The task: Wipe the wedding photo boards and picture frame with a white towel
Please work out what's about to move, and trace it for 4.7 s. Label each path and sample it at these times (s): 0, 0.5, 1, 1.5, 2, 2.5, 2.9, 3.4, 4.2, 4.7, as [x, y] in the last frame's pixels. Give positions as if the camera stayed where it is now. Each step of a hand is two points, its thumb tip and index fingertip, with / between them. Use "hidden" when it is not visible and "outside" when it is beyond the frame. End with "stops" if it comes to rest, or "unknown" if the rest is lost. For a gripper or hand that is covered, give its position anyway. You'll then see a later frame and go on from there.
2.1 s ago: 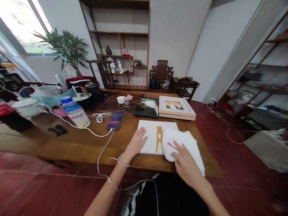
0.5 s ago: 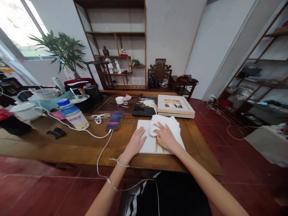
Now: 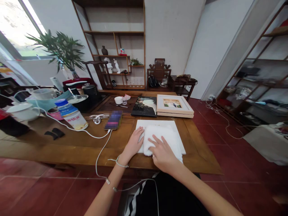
white towel: [162, 142] [165, 125] [178, 133] [176, 129] [179, 131] [177, 137] [177, 134] [166, 141] [164, 148] [165, 124]
right hand: [155, 155]/[148, 151] [161, 131]/[154, 128] [176, 144]/[169, 142] [170, 138]/[164, 134] [175, 141]/[169, 139] [173, 148]/[166, 145] [173, 145]/[166, 142] [163, 154]/[155, 151] [161, 164]/[152, 162] [160, 132]/[154, 129]

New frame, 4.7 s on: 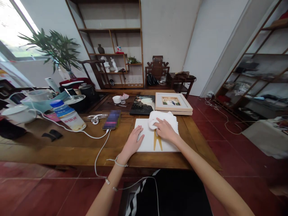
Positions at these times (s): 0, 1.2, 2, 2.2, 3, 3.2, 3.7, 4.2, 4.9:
white towel: [164, 122] [160, 128] [176, 126] [178, 137] [175, 126] [176, 136] [174, 125] [163, 140] [162, 128]
right hand: [159, 130]/[153, 127] [159, 141]/[152, 140] [175, 135]/[169, 135] [176, 148]/[168, 147] [173, 136]/[166, 134] [173, 147]/[165, 146] [168, 134]/[161, 129] [165, 153]/[157, 156] [159, 141]/[152, 139]

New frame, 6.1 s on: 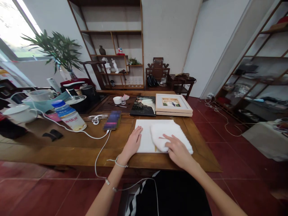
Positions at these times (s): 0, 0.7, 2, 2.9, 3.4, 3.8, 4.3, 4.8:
white towel: [170, 137] [183, 136] [171, 125] [192, 114] [178, 140] stops
white wedding photo board: [158, 136] [158, 136] [159, 124] [144, 146] [135, 140] [134, 135] [135, 122] [141, 107]
black wedding photo board: [144, 106] [144, 106] [144, 106] [144, 106] [144, 106] [143, 105] [140, 98] [150, 79]
left hand: [141, 134]/[144, 129] [139, 134]/[138, 126] [139, 123]/[139, 110] [126, 163]/[124, 149] [128, 154]/[120, 144] [128, 146]/[120, 139] [130, 132]/[125, 126] [139, 115]/[135, 113]
right hand: [173, 150]/[165, 151] [183, 150]/[177, 151] [166, 144]/[166, 146] [188, 130]/[188, 128] [154, 119]/[152, 115] [148, 117]/[144, 108] [148, 103]/[144, 101] [162, 87]/[159, 84]

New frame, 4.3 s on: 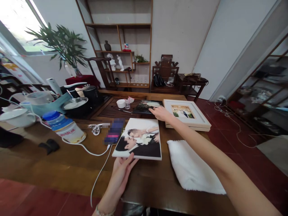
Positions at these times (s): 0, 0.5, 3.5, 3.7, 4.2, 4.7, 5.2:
white towel: [193, 167] [193, 167] [237, 154] [201, 150] [191, 147] [193, 148] [191, 146]
white wedding photo board: [140, 138] [147, 118] [152, 116] stops
black wedding photo board: [147, 107] [162, 90] hidden [169, 174] [166, 160] [166, 156] [164, 152]
left hand: [134, 153]/[128, 143] [144, 127]/[140, 124] unknown
right hand: [156, 113]/[150, 109] [176, 100]/[172, 95] [249, 173]/[257, 170] [220, 172]/[216, 167] [203, 164]/[188, 154] [201, 164]/[187, 155] [196, 157]/[185, 152]

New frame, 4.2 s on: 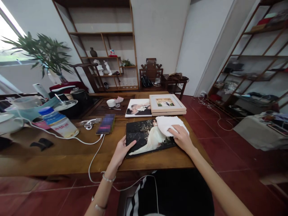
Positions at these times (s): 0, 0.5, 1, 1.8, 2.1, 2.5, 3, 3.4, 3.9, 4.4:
white towel: [171, 125] [172, 127] [171, 125] [171, 126] [175, 124] [173, 127] [174, 127] [174, 128] [172, 135] [170, 125]
left hand: [136, 141]/[134, 133] [138, 138]/[135, 133] [135, 135]/[131, 132] [136, 137]/[133, 132] [135, 138]/[133, 132] [136, 136]/[132, 132] [137, 134]/[133, 125] [141, 139]/[139, 129] [138, 136]/[137, 128] [138, 136]/[138, 128]
right hand: [179, 135]/[167, 130] [178, 135]/[167, 131] [174, 131]/[166, 129] [178, 134]/[168, 130] [180, 132]/[170, 130] [178, 134]/[168, 130] [176, 138]/[166, 131] [177, 138]/[166, 130] [178, 146]/[165, 141] [174, 135]/[163, 130]

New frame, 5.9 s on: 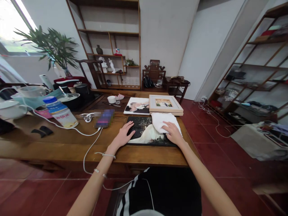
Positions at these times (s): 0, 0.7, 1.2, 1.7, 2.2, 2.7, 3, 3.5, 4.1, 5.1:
white towel: [166, 123] [167, 124] [166, 124] [167, 126] [168, 139] [167, 131] [166, 133] [168, 137] [168, 130] [167, 137]
right hand: [170, 134]/[161, 128] [170, 134]/[161, 128] [170, 136]/[161, 130] [170, 136]/[161, 130] [174, 153]/[161, 147] [171, 144]/[160, 138] [173, 146]/[161, 142] [173, 150]/[161, 145] [171, 143]/[160, 137] [172, 151]/[161, 146]

